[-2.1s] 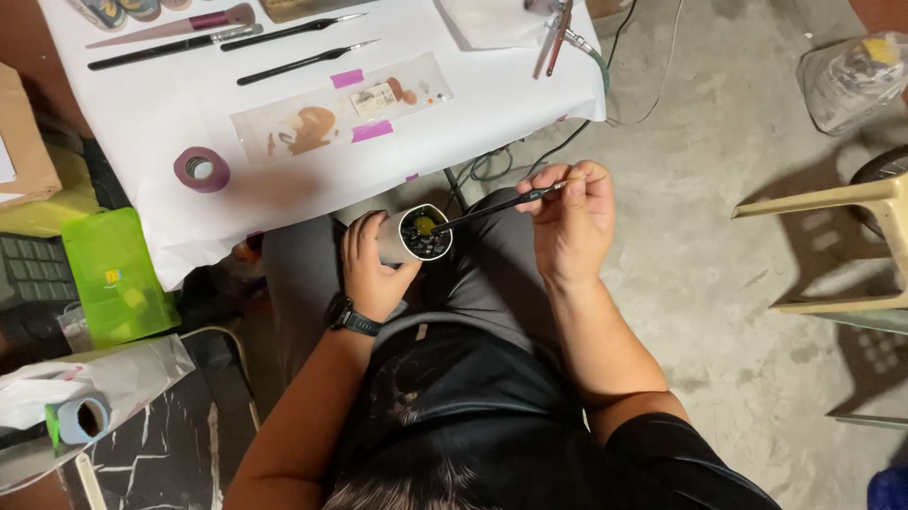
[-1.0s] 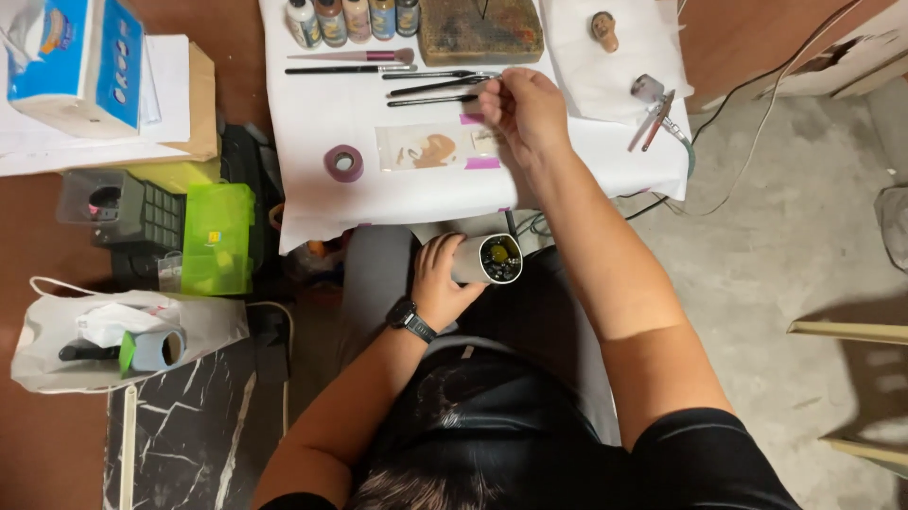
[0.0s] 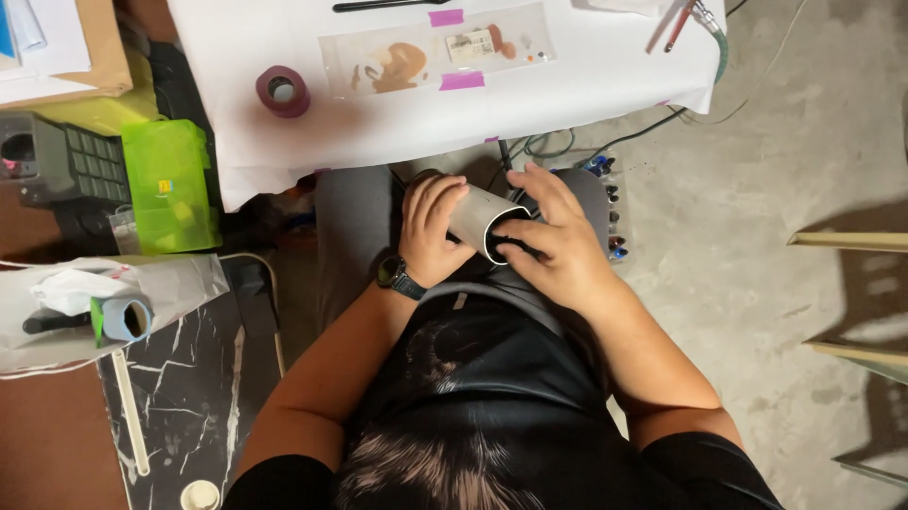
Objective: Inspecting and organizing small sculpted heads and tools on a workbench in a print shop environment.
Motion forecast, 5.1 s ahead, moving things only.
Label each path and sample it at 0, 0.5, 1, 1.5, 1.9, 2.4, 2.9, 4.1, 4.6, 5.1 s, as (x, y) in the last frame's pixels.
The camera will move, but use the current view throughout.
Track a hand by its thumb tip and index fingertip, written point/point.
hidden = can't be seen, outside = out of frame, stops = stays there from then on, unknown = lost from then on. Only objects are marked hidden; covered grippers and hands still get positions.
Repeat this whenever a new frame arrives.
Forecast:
white cylindrical brush holder: (480, 221) (482, 221) (480, 209) (479, 207) (481, 205) (475, 200) (484, 213) (479, 204) stops
dark green thin paintbrush: hidden hidden (575, 196) (574, 196) (558, 167) outside hidden outside stops
black fine detail paintbrush: hidden hidden hidden hidden hidden hidden hidden (525, 199) (560, 213) (564, 199)
left hand: (472, 219)/(466, 188) (468, 226)/(473, 189) (472, 221)/(458, 178) (475, 218)/(457, 180) (478, 219)/(457, 177) (475, 219)/(451, 173) (468, 219)/(462, 180) (467, 216)/(457, 179) stops
right hand: (499, 238)/(498, 228) (493, 233)/(499, 233) (651, 178)/(650, 173) (638, 180)/(646, 163) (645, 161)/(651, 151) outside (518, 206)/(518, 204) (552, 203)/(548, 199) (647, 196)/(649, 197) (657, 185)/(656, 185)

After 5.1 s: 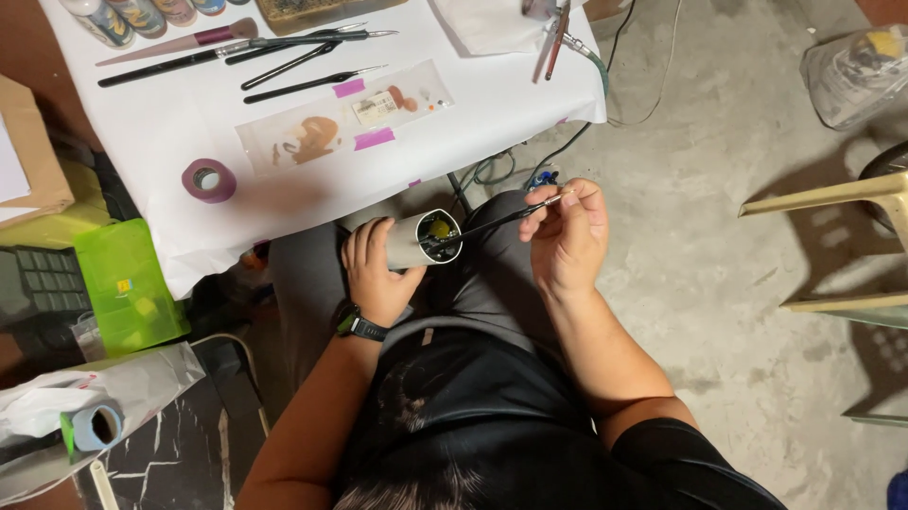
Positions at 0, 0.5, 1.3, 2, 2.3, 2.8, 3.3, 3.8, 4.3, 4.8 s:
white cylindrical brush holder: (420, 239) (422, 238) (425, 266) (427, 260) (432, 260) (426, 237) (418, 249) (426, 273) (426, 269) (422, 267)
black fine detail paintbrush: (497, 222) (360, 63) hidden hidden hidden (308, 54) hidden hidden hidden hidden
slim black paintbrush: hidden hidden hidden hidden hidden (531, 134) (318, 67) hidden hidden hidden
left hand: (417, 256)/(391, 222) (420, 257)/(395, 222) (434, 264)/(406, 236) (418, 262)/(413, 232) (419, 266)/(416, 232) (428, 255)/(399, 220) (420, 261)/(392, 224) (443, 274)/(412, 246) (433, 264)/(415, 247) (418, 258)/(412, 246)
right hand: (571, 195)/(571, 195) (434, 52)/(431, 53) (490, 255)/(496, 245) (445, 269)/(449, 261) (448, 260)/(454, 260) (582, 109)/(583, 111) (440, 27)/(449, 22) (500, 243)/(499, 230) (484, 252)/(486, 244) (468, 303)/(455, 302)

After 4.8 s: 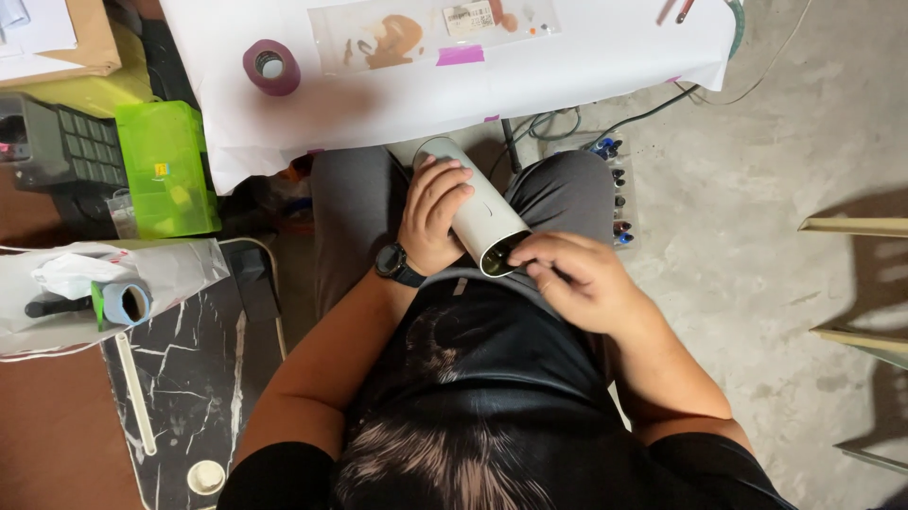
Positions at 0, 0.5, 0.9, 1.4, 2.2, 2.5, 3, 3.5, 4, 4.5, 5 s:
white cylindrical brush holder: (477, 211) (482, 209) (486, 207) (488, 207) (506, 234) (500, 227) (483, 213) (484, 212) stops
left hand: (473, 200)/(472, 186) (466, 199)/(467, 177) (472, 204)/(470, 177) (474, 204)/(469, 177) (512, 234)/(497, 182) (503, 228)/(492, 187) (492, 225)/(480, 196) (489, 221)/(480, 195) (491, 210)/(488, 184) (485, 208)/(493, 185) (479, 207)/(486, 179)
right hand: (525, 261)/(512, 257) (548, 238)/(532, 217) (547, 231)/(533, 205) (557, 226)/(546, 206) (502, 269)/(498, 199) (503, 250)/(502, 190) (539, 236)/(531, 215) (533, 236)/(520, 224) (514, 235)/(516, 223) (502, 225)/(506, 222) (562, 201)/(559, 202)

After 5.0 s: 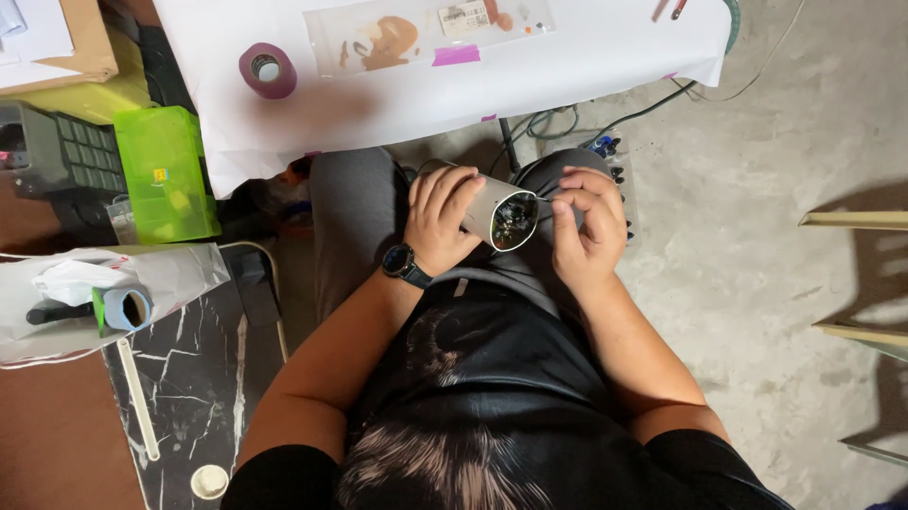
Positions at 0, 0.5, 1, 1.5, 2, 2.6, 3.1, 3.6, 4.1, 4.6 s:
white cylindrical brush holder: (488, 208) (488, 211) (487, 209) (485, 205) (489, 206) (498, 222) (504, 239) (504, 241) (503, 230) (501, 213)
left hand: (477, 206)/(483, 178) (477, 203)/(488, 185) (474, 202)/(485, 178) (464, 201)/(481, 181) (469, 203)/(486, 176) (485, 246)/(506, 191) (486, 262)/(513, 212) (485, 263)/(513, 214) (490, 254)/(509, 202) (486, 241)/(497, 186)
right hand: (559, 198)/(556, 200) (555, 207)/(552, 203) (526, 223)/(518, 213) (524, 228)/(517, 213) (531, 207)/(526, 203) (526, 234)/(524, 233) (529, 249)/(527, 244) (534, 242)/(535, 239) (530, 223)/(534, 220) (571, 202)/(565, 189)

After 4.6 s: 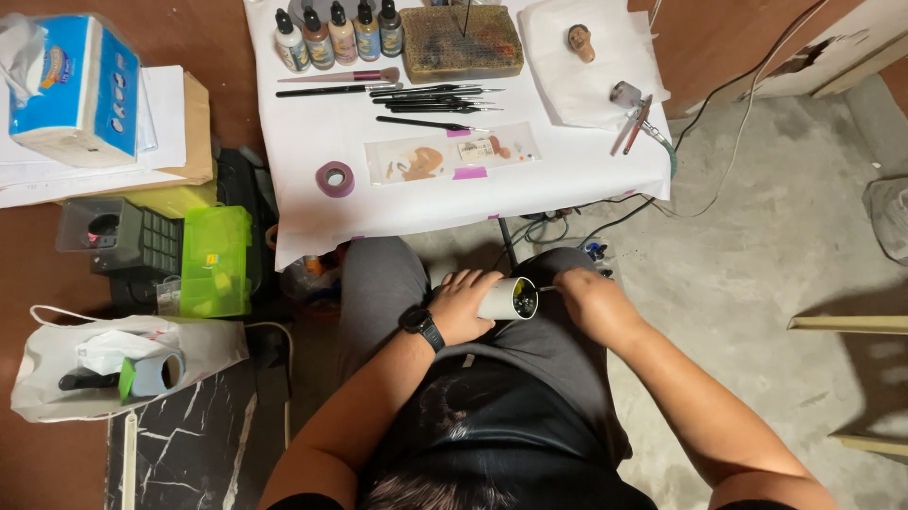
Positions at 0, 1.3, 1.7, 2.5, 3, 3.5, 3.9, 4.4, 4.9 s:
white cylindrical brush holder: (504, 299) (493, 289) (496, 285) (519, 296) (522, 298) (519, 288) (540, 316) (552, 329) (549, 306)
long black paintbrush with silver ferrule: (541, 289) (326, 80) stops
left hand: (491, 324)/(500, 276) (488, 317)/(484, 269) (492, 316)/(480, 260) (524, 305)/(524, 260) (533, 306)/(534, 263) (547, 323)/(491, 262) (551, 311)/(527, 274) (569, 319)/(554, 282) (562, 311)/(543, 269)
right hand: (563, 291)/(558, 280) (390, 72)/(385, 69) (517, 82)/(512, 59) (534, 297)/(535, 290) (525, 305)/(530, 289) (509, 338)/(514, 279) (510, 354)/(516, 298) (539, 372)/(546, 321) (548, 376)/(551, 327)

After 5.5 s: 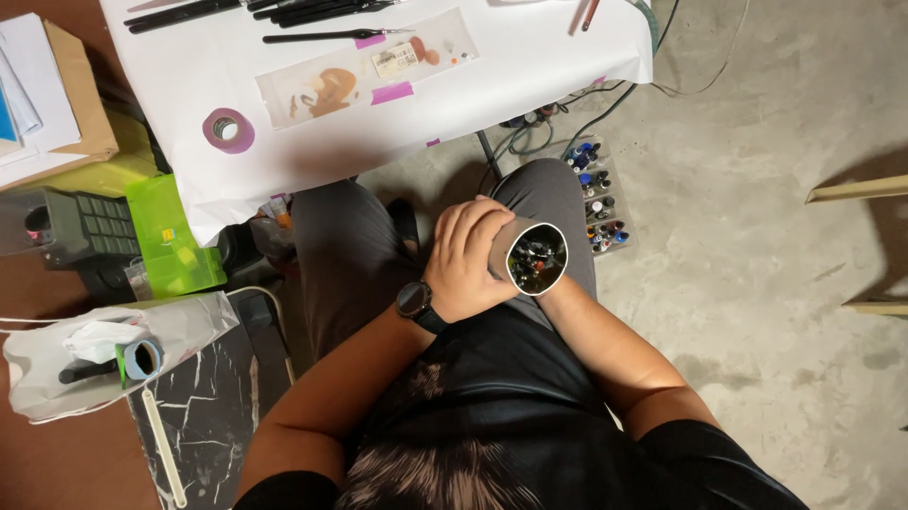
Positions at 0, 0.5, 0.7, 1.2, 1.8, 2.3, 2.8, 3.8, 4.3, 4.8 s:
white cylindrical brush holder: (528, 256) (533, 249) (516, 223) (515, 212) (510, 217) (509, 220) (481, 210) (470, 211) (466, 209) (461, 233)
thin black paintbrush with silver tip: hidden hidden hidden hidden hidden hidden (537, 200) (331, 33) (319, 23) (313, 31)
left hand: (537, 254)/(511, 217) (541, 248)/(512, 215) (546, 226)/(492, 198) (534, 209)/(481, 194) (518, 211)/(490, 199) (508, 215)/(490, 206) (490, 215)/(449, 198) (483, 244)/(442, 195) (478, 242)/(434, 191) (476, 237)/(434, 209)
right hand: (493, 270)/(486, 218) (497, 226)/(476, 182) (495, 198)/(488, 158) (593, 211)/(586, 185) (537, 213)/(537, 191) (525, 207)/(537, 209) (587, 186)/(587, 189) (401, 17)/(392, 1) (371, 22)/(368, 14) (474, 173)/(475, 155)

